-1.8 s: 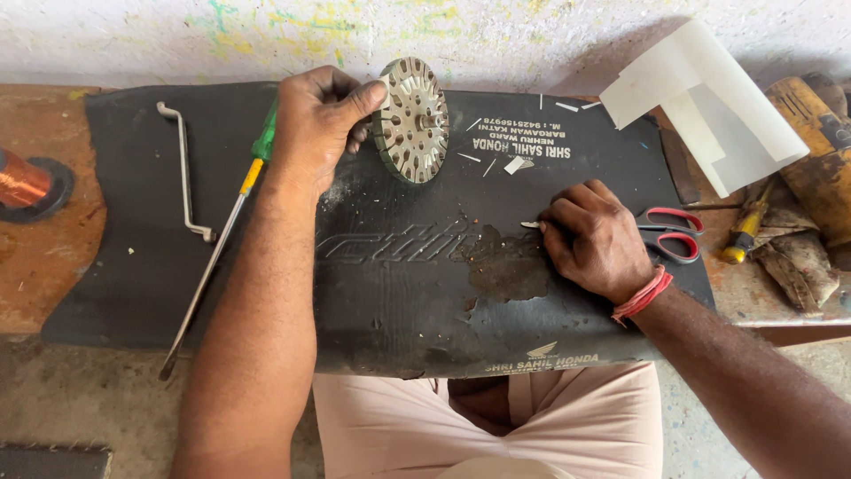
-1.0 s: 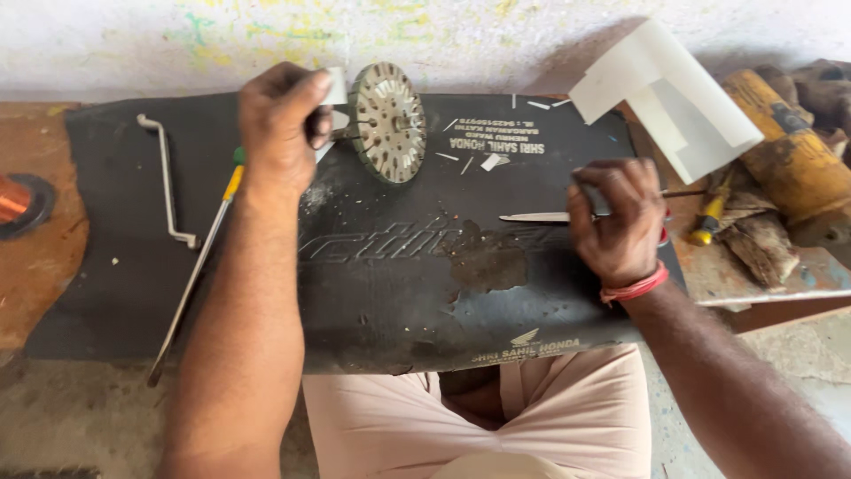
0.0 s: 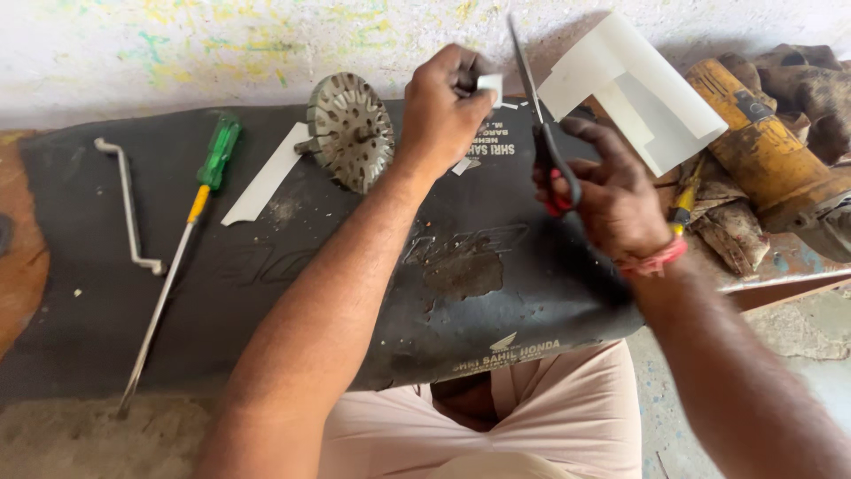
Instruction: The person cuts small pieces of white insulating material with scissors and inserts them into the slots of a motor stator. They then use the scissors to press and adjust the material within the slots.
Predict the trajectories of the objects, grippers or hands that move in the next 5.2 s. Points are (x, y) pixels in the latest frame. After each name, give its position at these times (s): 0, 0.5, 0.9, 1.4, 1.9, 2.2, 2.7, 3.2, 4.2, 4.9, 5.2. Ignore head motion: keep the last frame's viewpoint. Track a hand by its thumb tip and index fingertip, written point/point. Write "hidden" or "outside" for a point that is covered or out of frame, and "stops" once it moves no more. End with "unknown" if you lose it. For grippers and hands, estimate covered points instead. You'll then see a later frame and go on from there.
scissors with red and black handles: (543, 136) (514, 152) (512, 152) (510, 153) (514, 152) (513, 153) (512, 155) (531, 137) (544, 156) (541, 145) (541, 145)
small white insulation piece: (489, 88) (479, 79) (475, 75) (475, 77) (476, 77) (475, 76) (474, 78) (470, 72) (486, 204) (482, 209) (479, 208)
left hand: (494, 88)/(491, 73) (482, 84)/(476, 69) (482, 81)/(475, 69) (481, 84)/(475, 69) (482, 83)/(475, 69) (481, 82)/(474, 70) (481, 85)/(474, 71) (480, 81)/(468, 75) (480, 201)/(480, 185) (478, 210)/(467, 191) (464, 209)/(464, 191)
right hand: (555, 184)/(564, 132) (525, 199)/(514, 171) (516, 208)/(509, 171) (518, 210)/(510, 171) (520, 206)/(510, 173) (518, 210)/(509, 172) (515, 213)/(511, 178) (519, 191)/(529, 159) (551, 178)/(549, 173) (495, 206)/(492, 200) (493, 207)/(493, 205)

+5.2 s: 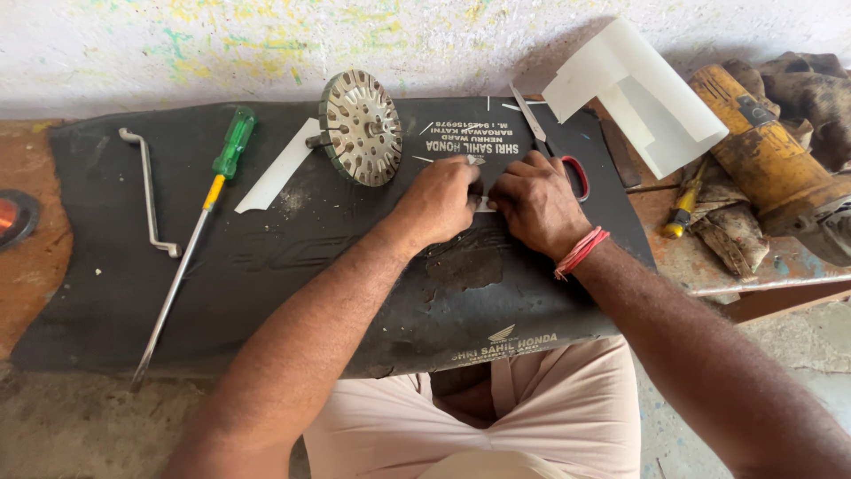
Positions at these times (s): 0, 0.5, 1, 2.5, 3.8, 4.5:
scissors with red and black handles: (543, 144) (543, 144) (543, 144) (562, 200) (604, 223) (606, 230)
left hand: (470, 206)/(470, 189) (468, 205)/(476, 191) (461, 207)/(472, 208) (493, 214)/(474, 196) (485, 222)/(476, 207) (483, 221)/(476, 208)
right hand: (497, 203)/(497, 201) (499, 206)/(499, 203) (521, 219)/(495, 208) (523, 187)/(527, 181) (505, 198)/(518, 192) (505, 194)/(517, 189)

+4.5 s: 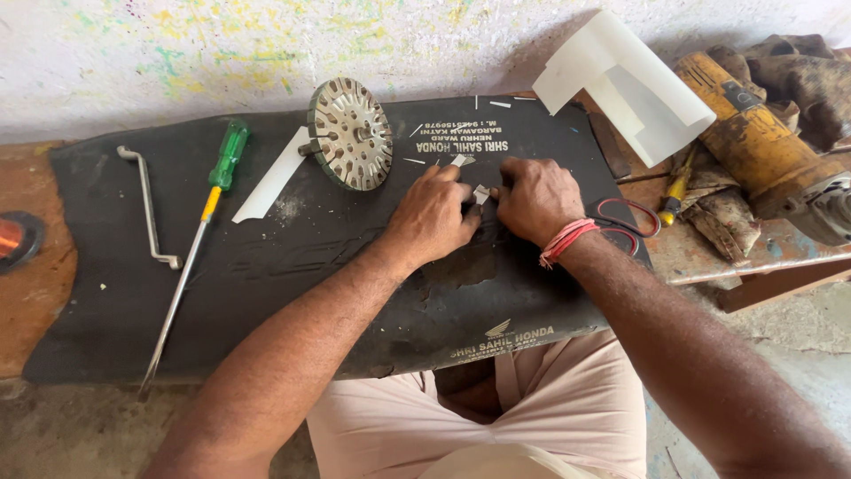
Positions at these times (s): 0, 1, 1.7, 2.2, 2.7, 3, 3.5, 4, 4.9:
scissors with red and black handles: (593, 221) (588, 193) (582, 212) stops
small white insulation piece: (480, 194) (478, 193) (476, 191) (475, 195) (476, 197) (479, 180) (449, 133) (455, 142) (457, 155)
left hand: (473, 218)/(466, 206) (464, 185)/(461, 168) (453, 203)/(472, 167) (449, 202)/(465, 177) (444, 174)/(458, 134) (449, 147)/(451, 126) (446, 137)/(455, 138) (452, 149)/(452, 137) (449, 160)/(445, 156)
right hand: (494, 191)/(505, 185) (513, 197)/(494, 182) (512, 219)/(497, 202) (516, 230)/(494, 212) (493, 202)/(490, 178) (486, 191)/(479, 172) (461, 148)/(456, 141) (464, 151)/(466, 138) (463, 162)/(468, 155)

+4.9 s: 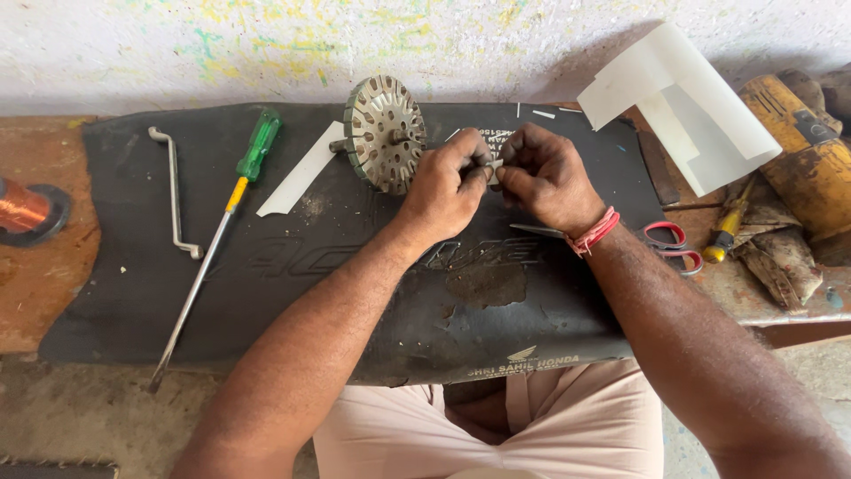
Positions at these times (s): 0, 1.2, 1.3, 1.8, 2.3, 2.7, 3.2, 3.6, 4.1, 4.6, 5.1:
round slotted metal motor stator with shaft: (384, 134) (384, 134) (384, 134) (384, 134) (384, 134) (384, 134) (384, 133) (402, 139) (419, 132) stops
small white insulation piece: (495, 165) (486, 171) (487, 171) (495, 161) (495, 171) (500, 167) (486, 166) (420, 132) (423, 142) (424, 141) hidden
left hand: (485, 169)/(481, 165) (471, 166)/(465, 166) (471, 166)/(467, 166) (484, 168)/(480, 154) (492, 172)/(489, 165) (490, 165)/(485, 140) (340, 78)/(367, 71) (382, 97)/(411, 76) (408, 104)/(427, 81) stops
right hand: (500, 172)/(506, 165) (486, 184)/(485, 157) (485, 183)/(486, 159) (497, 175)/(505, 158) (502, 181)/(504, 164) (504, 178)/(509, 161) (491, 181)/(494, 164) (423, 152)/(429, 132) (428, 150)/(436, 140) (430, 146)/(434, 141) (427, 150)/(433, 149)

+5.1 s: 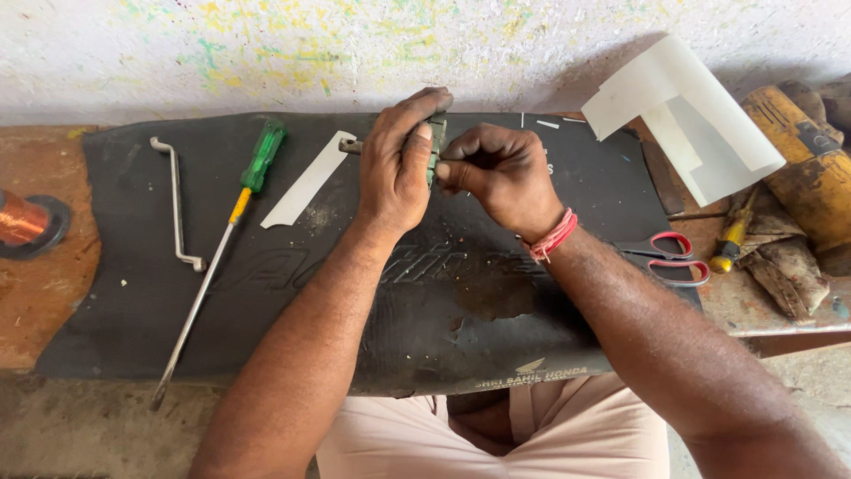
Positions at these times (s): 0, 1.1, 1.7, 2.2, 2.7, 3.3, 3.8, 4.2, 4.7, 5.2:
left hand: (426, 123)/(444, 99) (428, 128)/(446, 100) (426, 128)/(444, 102) (421, 126)/(439, 98) (423, 128)/(443, 102) (423, 129)/(440, 96) (429, 133)/(414, 111) (434, 139)/(429, 130) (439, 151)/(429, 136) (443, 154)/(436, 138)
right hand: (440, 166)/(446, 165) (440, 177)/(450, 162) (445, 179)/(466, 160) (445, 171)/(452, 161) (437, 171)/(450, 162) (439, 163)/(452, 159) (432, 174)/(445, 92) (447, 151)/(452, 93) (444, 168)/(457, 81) (450, 151)/(459, 90)

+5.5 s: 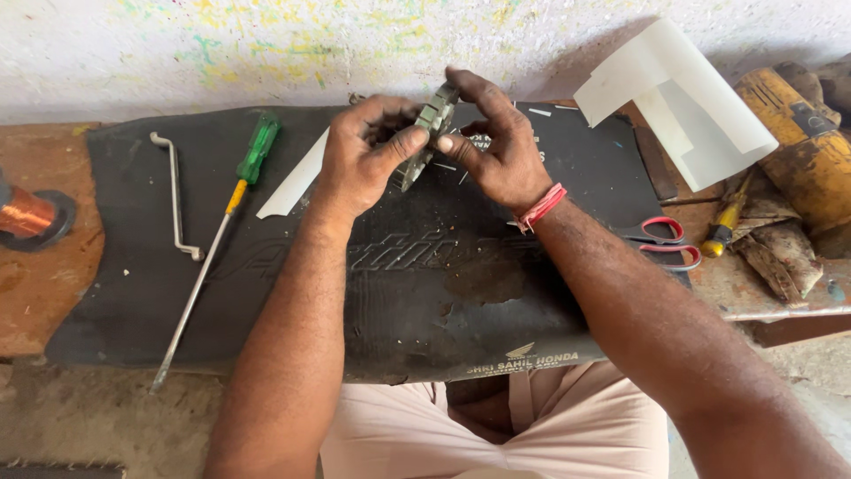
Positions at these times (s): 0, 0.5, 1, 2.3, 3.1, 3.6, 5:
round slotted metal motor stator with shaft: (431, 133) (433, 132) (458, 148) (458, 129) stops
left hand: (426, 134)/(421, 119) (412, 131)/(415, 120) (384, 120)/(400, 109) (430, 105)/(443, 87) (450, 78)/(466, 94) (447, 75)/(462, 105) (439, 76)/(448, 104)
right hand: (439, 143)/(453, 73) (443, 148)/(462, 79) (510, 122)/(477, 89) (500, 101)/(493, 81) (470, 107)/(476, 92) (467, 107)/(476, 95) (468, 115)/(466, 88)

